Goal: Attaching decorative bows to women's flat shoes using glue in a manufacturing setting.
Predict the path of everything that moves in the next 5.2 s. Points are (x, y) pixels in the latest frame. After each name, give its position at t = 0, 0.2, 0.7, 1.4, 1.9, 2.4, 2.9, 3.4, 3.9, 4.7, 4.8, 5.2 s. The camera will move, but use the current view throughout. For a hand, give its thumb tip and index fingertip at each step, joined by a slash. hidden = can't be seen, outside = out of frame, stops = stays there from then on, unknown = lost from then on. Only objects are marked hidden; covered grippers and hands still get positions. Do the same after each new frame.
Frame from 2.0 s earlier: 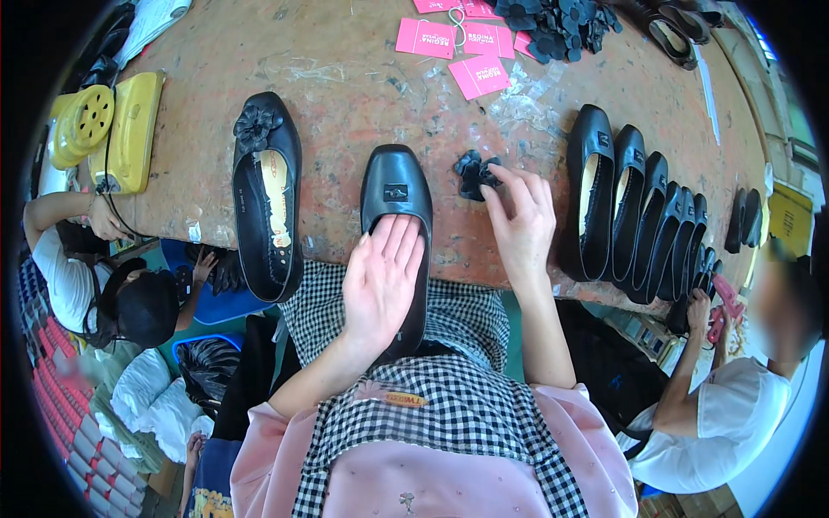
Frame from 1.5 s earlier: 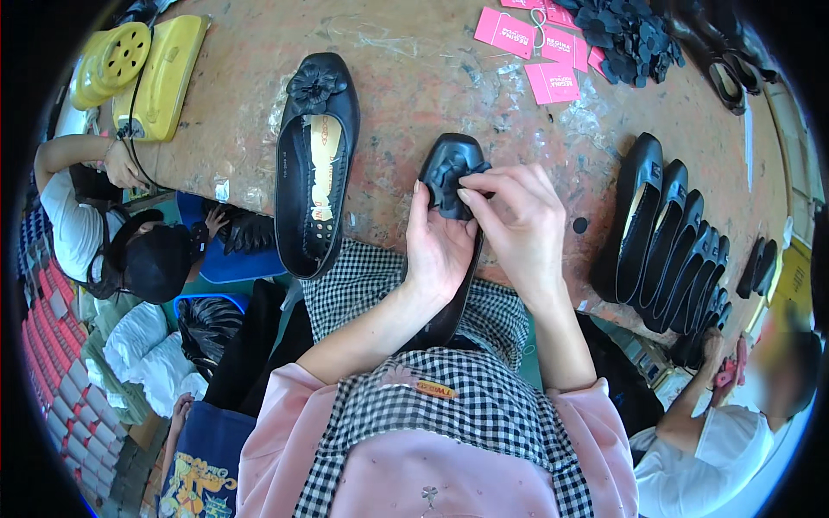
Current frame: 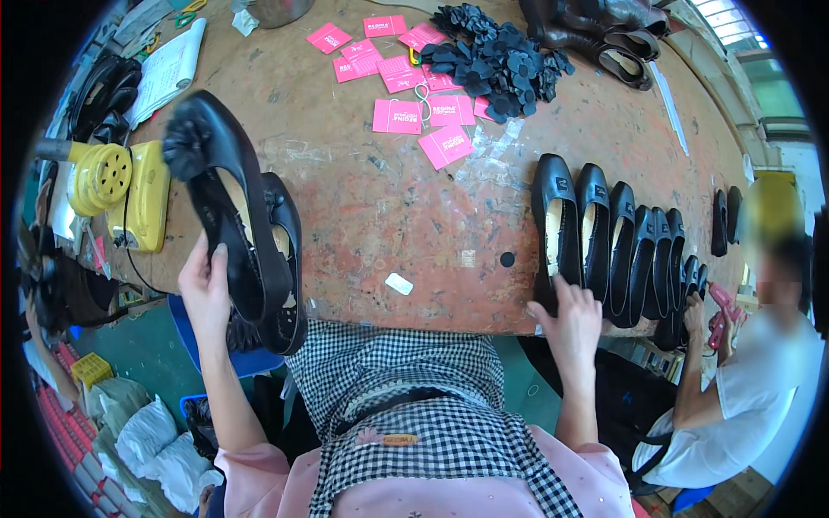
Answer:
black flat shoe: (231, 207) (256, 229) (264, 231) stops
black flat shoe: (557, 233) (520, 246) (410, 291) (375, 293) (374, 299) (380, 301) (374, 296) (377, 299) (383, 297) (390, 299) (389, 297) (380, 297)
black flat shoe: (593, 236) (593, 236) (589, 233) (445, 258) stops
black flat shoe: (620, 250) (620, 250) (620, 250) (498, 279) stops
black flower bow: (189, 145) (235, 167) (248, 165) stops
black flower bow: hidden hidden hidden hidden (526, 151) (538, 205) (546, 239) (549, 238) (449, 230) (372, 250) (373, 248) (380, 249)
left hand: (228, 258)/(223, 233) (234, 265)/(227, 237) (389, 307)/(375, 262) (352, 308)/(341, 270) (353, 316)/(341, 278) (350, 328)/(340, 288) (358, 296)/(374, 272) (340, 272)/(362, 260) (347, 268)/(380, 254) (351, 267)/(393, 252) (348, 265)/(384, 255) (391, 341)/(390, 294)
right hand: (540, 298)/(556, 282) (483, 322)/(494, 323) (565, 288)/(578, 284) (489, 304)/(495, 291) (523, 164)/(525, 144) (565, 226)/(566, 215) (566, 237)/(569, 237) (545, 251)/(550, 242) (473, 247)/(472, 237) (388, 262)/(384, 248) (387, 267)/(384, 252) (558, 240)/(562, 224)

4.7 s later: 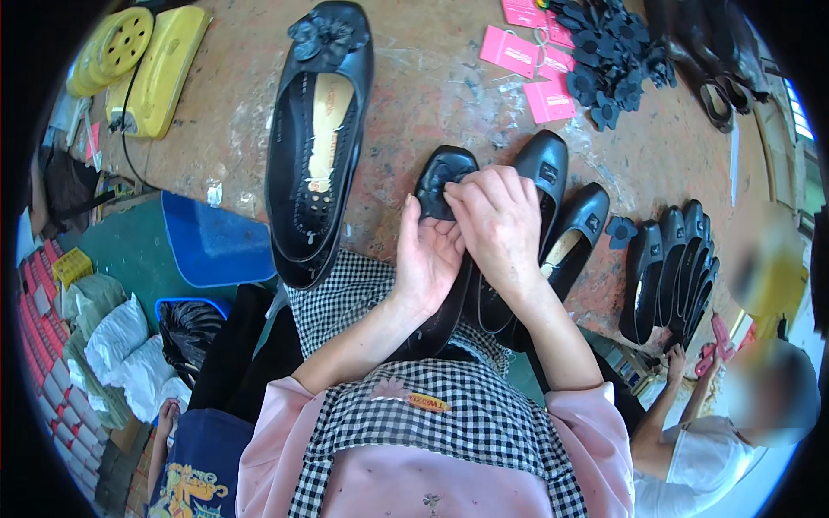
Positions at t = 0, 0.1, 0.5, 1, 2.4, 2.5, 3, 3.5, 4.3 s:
black flat shoe: (528, 207) (528, 207) (528, 207) (499, 236) (509, 248) (509, 248) (505, 244) (502, 243) (496, 244)
black flower bow: (620, 232) (620, 232) (619, 231) (590, 250) (535, 255) (531, 255) (555, 197) (519, 186) (516, 183)
left hand: (403, 197)/(455, 193) (399, 195)/(444, 194) (443, 302)/(450, 244) (479, 342)/(486, 306) (515, 263)/(524, 266) (514, 263)/(523, 264) (506, 237)/(509, 220) (490, 188)/(526, 193) (473, 195)/(508, 203)
right hand: (455, 207)/(456, 189) (453, 212)/(454, 193) (615, 239)/(624, 225) (590, 261)/(600, 245) (562, 274)/(572, 254) (550, 276)/(564, 257) (569, 215)/(579, 210) (537, 205)/(540, 195) (595, 204)/(600, 186)

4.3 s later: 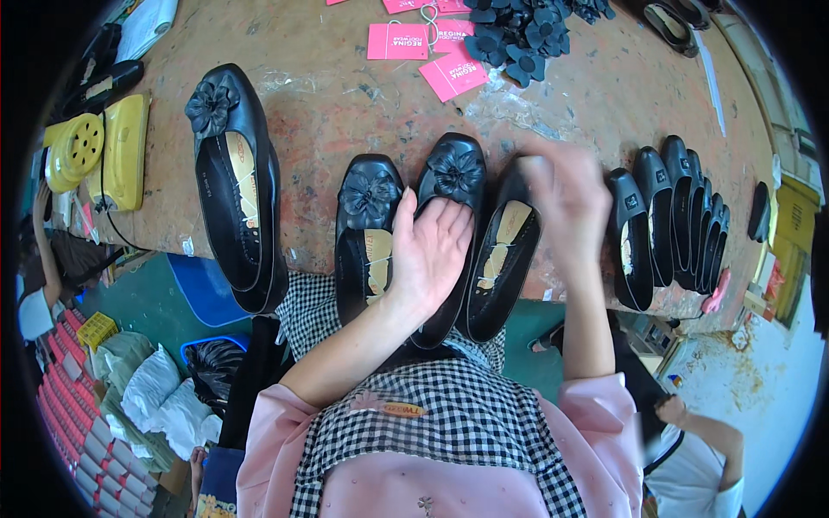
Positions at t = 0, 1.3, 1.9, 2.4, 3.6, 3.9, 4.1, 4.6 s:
black flat shoe: (368, 243) (368, 243) (368, 243) (368, 243) (454, 226) (372, 237) (175, 151) (185, 152)
black flat shoe: (447, 236) (450, 234) (451, 225) (448, 224) (463, 249) (396, 265) (220, 162) (220, 157)
black flat shoe: (505, 246) (505, 246) (505, 246) (505, 246) (507, 234) (509, 233) (505, 232) (454, 219)
black flower bow: (369, 194) (369, 194) (369, 194) (369, 194) (477, 151) (432, 85) (167, 27) (160, 88)
left hand: (407, 192)/(457, 191) (443, 216)/(461, 198) (431, 220)/(456, 204) (434, 231)/(459, 212) (412, 270)/(408, 208) (304, 256)/(295, 177) (161, 215)/(130, 160) (217, 232)/(212, 211)
right hand: (539, 170)/(540, 149) (495, 175)/(492, 157) (490, 176)/(483, 161) (479, 207)/(468, 184) (526, 241)/(550, 213) (531, 239)/(552, 213) (528, 236)/(549, 209) (481, 227)/(501, 193)

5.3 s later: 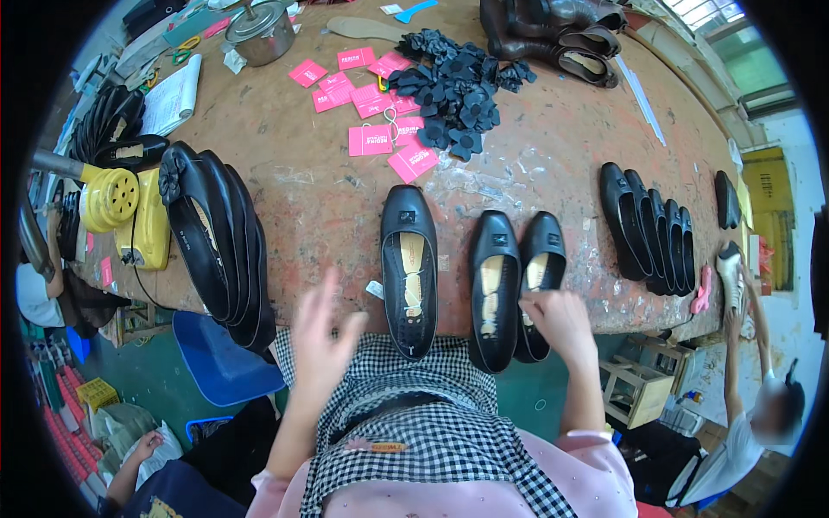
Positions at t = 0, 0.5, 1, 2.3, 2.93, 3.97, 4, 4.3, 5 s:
black flat shoe: (409, 272) (377, 296) (376, 300) (383, 296) stops
black flat shoe: (539, 282) (505, 275) stops
black flower bow: hidden (467, 145) (430, 179) (339, 242) (339, 245) (337, 251) (337, 251) (340, 251) (350, 248)
left hand: (348, 315)/(318, 270) (357, 333)/(347, 291) (362, 337)/(344, 293) (346, 261)/(380, 245) (349, 261)/(383, 246) (348, 270)/(380, 249) (349, 269)/(382, 249) (352, 267)/(389, 249) (354, 266)/(398, 251)
right hand: (528, 294)/(538, 292) (486, 155)/(485, 146) (455, 171)/(454, 165) (386, 254)/(388, 247) (393, 258)/(386, 249) (407, 254)/(383, 241) (407, 256)/(383, 245) (412, 262)/(390, 252) (395, 253)/(402, 247)

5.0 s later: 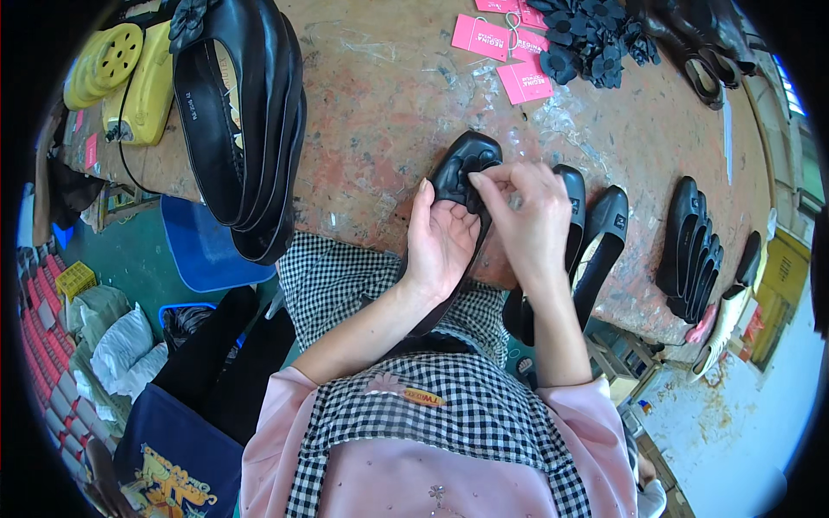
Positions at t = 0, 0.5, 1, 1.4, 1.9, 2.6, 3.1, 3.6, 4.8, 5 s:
black flat shoe: (453, 229) (453, 231) (452, 229) (451, 230) (447, 232) (380, 194) stops
black flat shoe: (547, 253) (547, 253) (547, 253) (547, 253) (547, 253) (547, 253) (534, 253) (470, 245) (464, 236) (460, 237)
black flower bow: (465, 175) (464, 178) (463, 174) (460, 180) (456, 174) (380, 113) (400, 122) stops
black flower bow: hidden hidden hidden hidden hidden hidden hidden (572, 73) (529, 172) (527, 171)
left hand: (418, 180)/(475, 177) (418, 177)/(471, 179) (419, 181)/(474, 174) (418, 183)/(471, 173) (419, 177)/(457, 168) (365, 123)/(387, 117) (499, 263)/(502, 197) (446, 281)/(449, 221) (439, 185)/(475, 179) (437, 185)/(474, 180)
right hand: (483, 184)/(494, 180) (494, 192)/(490, 178) (475, 185)/(487, 179) (473, 189)/(479, 181) (559, 171)/(558, 152) (621, 224)/(624, 212) (614, 219)/(618, 208) (586, 98)/(582, 81) (555, 170)/(562, 168) (556, 178)/(562, 170)

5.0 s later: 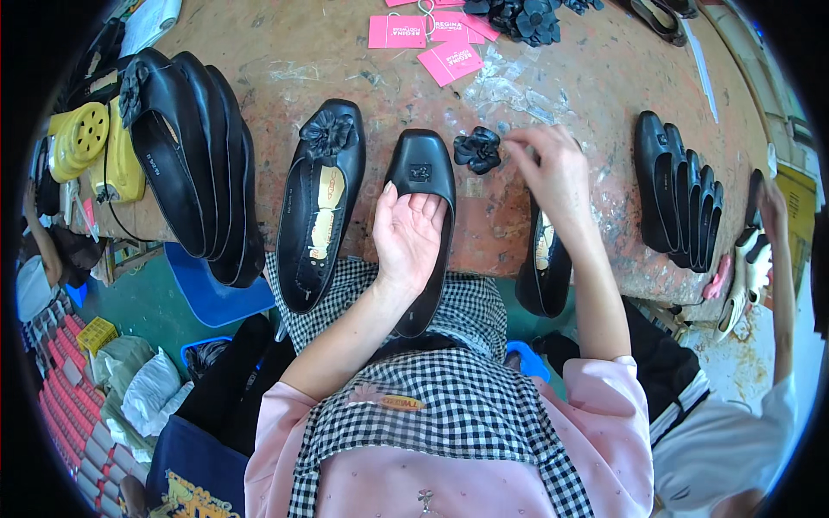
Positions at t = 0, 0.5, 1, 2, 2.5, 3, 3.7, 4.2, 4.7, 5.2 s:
black flat shoe: (320, 205) (320, 205) (320, 205) (320, 205) (320, 205) (320, 205) (306, 192) (315, 194) (321, 186) (326, 175)
black flower bow: (326, 133) (326, 133) (326, 133) (326, 133) (326, 133) (326, 133) (303, 122) (316, 125) (323, 120) (332, 109)
black flower bow: (477, 149) (488, 170) (423, 242) (424, 239) (436, 253) (439, 235) (446, 235) (458, 230) (455, 233) (453, 211)
left hand: (386, 183)/(424, 170) (410, 241)/(429, 210) (409, 241)/(436, 224) (382, 228)/(427, 228) (434, 261)/(451, 248) (423, 261)/(436, 252) (299, 233)/(295, 216) (327, 230)/(319, 217) (328, 223)/(324, 216) (332, 207)/(325, 212)
right hand: (509, 149)/(515, 140) (509, 187)/(514, 177) (462, 230)/(451, 218) (448, 243)/(450, 233) (451, 243)/(454, 232) (460, 239)/(462, 227) (465, 245)/(466, 237) (478, 236)/(482, 229) (472, 238)/(475, 232) (463, 214)/(462, 199)

